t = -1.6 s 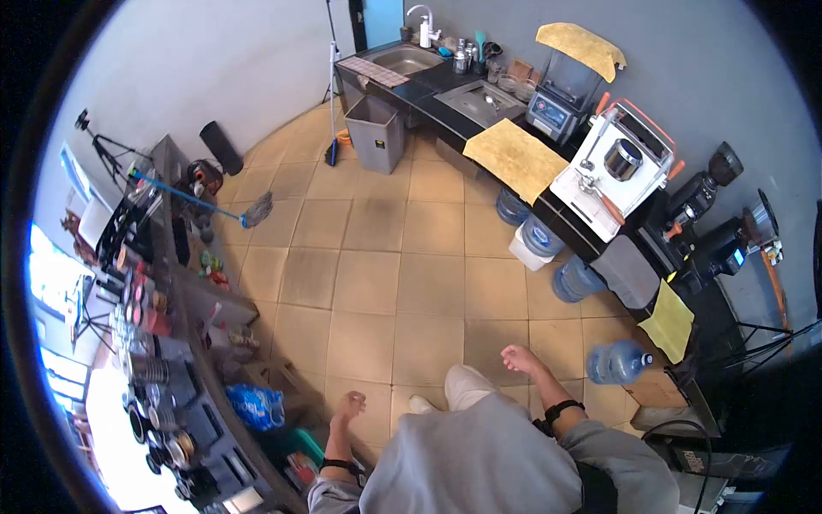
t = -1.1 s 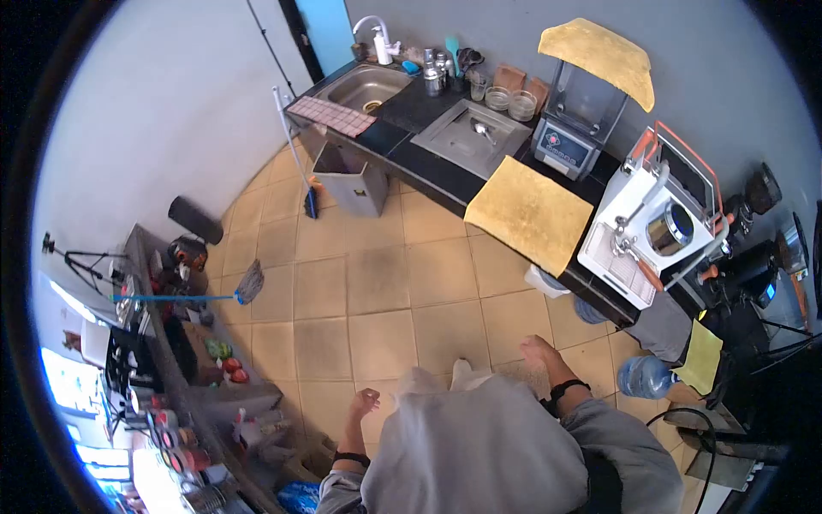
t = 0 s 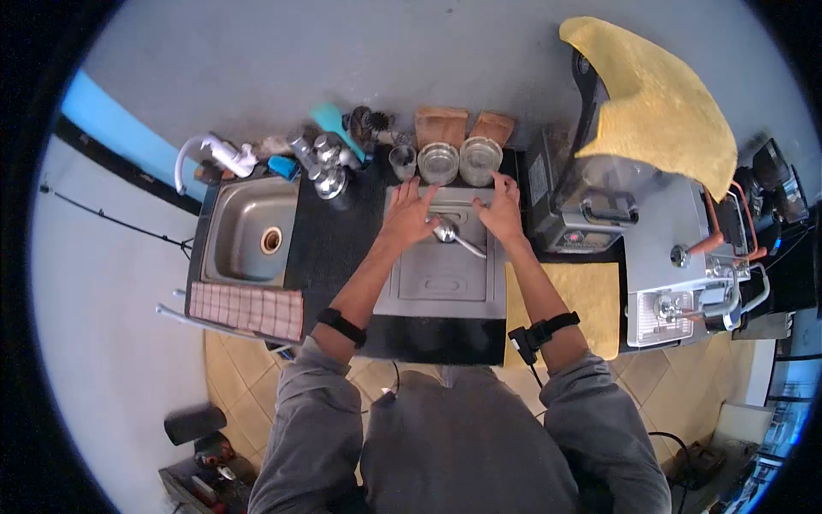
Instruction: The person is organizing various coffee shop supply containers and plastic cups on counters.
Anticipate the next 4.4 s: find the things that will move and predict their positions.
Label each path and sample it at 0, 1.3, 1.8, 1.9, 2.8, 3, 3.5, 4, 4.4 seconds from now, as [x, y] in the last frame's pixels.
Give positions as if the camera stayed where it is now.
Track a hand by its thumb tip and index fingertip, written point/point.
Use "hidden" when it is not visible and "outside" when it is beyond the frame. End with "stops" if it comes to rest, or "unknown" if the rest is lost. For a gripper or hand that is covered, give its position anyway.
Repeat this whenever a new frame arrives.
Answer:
clear glass ashtray: [438, 162] hidden [450, 329] [483, 356] [659, 484] [679, 471] [711, 479] [719, 505] outside
clear glass ashtray: [480, 159] [499, 182] [540, 350] [560, 388] outside outside outside outside outside
left hand: [436, 219]/[436, 184] [453, 189]/[445, 135] [452, 355]/[458, 299] [470, 387]/[484, 334] [646, 493]/[672, 478] [671, 478]/[690, 467] [706, 482]/[716, 480] [715, 506]/[721, 507] outside
right hand: [473, 202]/[491, 172] [472, 187]/[516, 156] [516, 366]/[570, 334] [533, 404]/[587, 380] outside outside outside outside outside

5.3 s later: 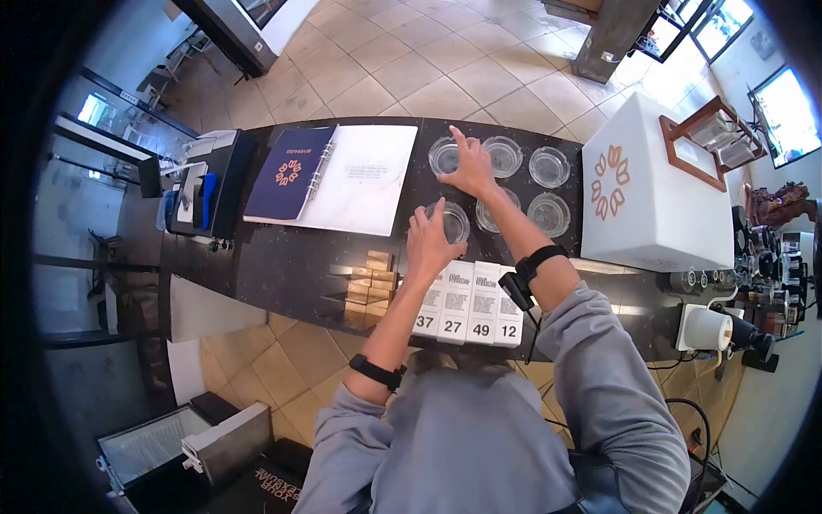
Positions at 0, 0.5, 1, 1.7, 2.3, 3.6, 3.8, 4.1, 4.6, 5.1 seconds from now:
clear glass ashtray: [448, 222] [445, 214] [447, 197] [447, 199] [447, 199] [445, 190] stops
left hand: [463, 249]/[439, 200] [459, 236]/[439, 191] [461, 217]/[443, 176] [465, 172]/[436, 139] [461, 164]/[431, 131] [460, 212]/[426, 163] [459, 213]/[425, 165] stops
right hand: [439, 178]/[455, 125] [436, 169]/[447, 120] [487, 176]/[489, 123] [533, 180]/[558, 139] [529, 173]/[560, 139] [532, 222]/[571, 187] [529, 226]/[558, 201] [489, 236]/[499, 244] [490, 226]/[498, 235] [504, 242]/[504, 240]

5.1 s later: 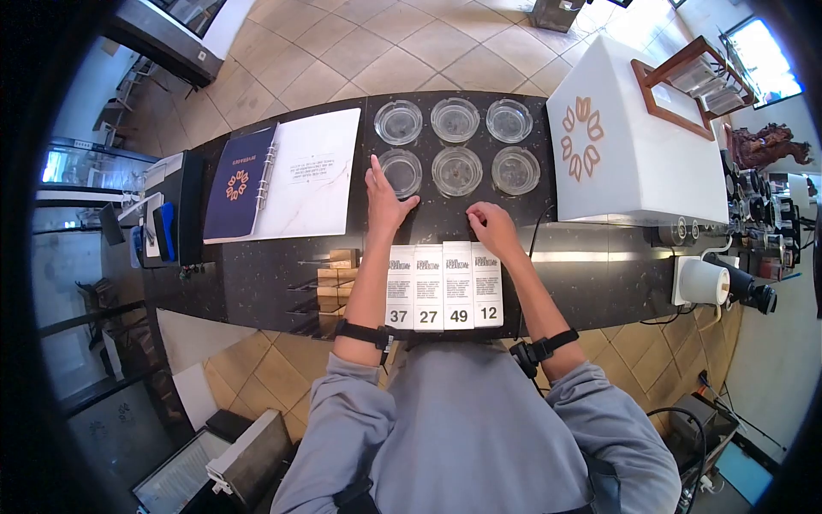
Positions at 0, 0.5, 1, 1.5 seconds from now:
left hand: [416, 198]/[370, 156] [439, 255]/[415, 213] [422, 362]/[429, 347] [417, 367]/[425, 357]
right hand: [471, 217]/[471, 214] [502, 263]/[500, 251] [495, 337]/[506, 320] [497, 327]/[508, 311]

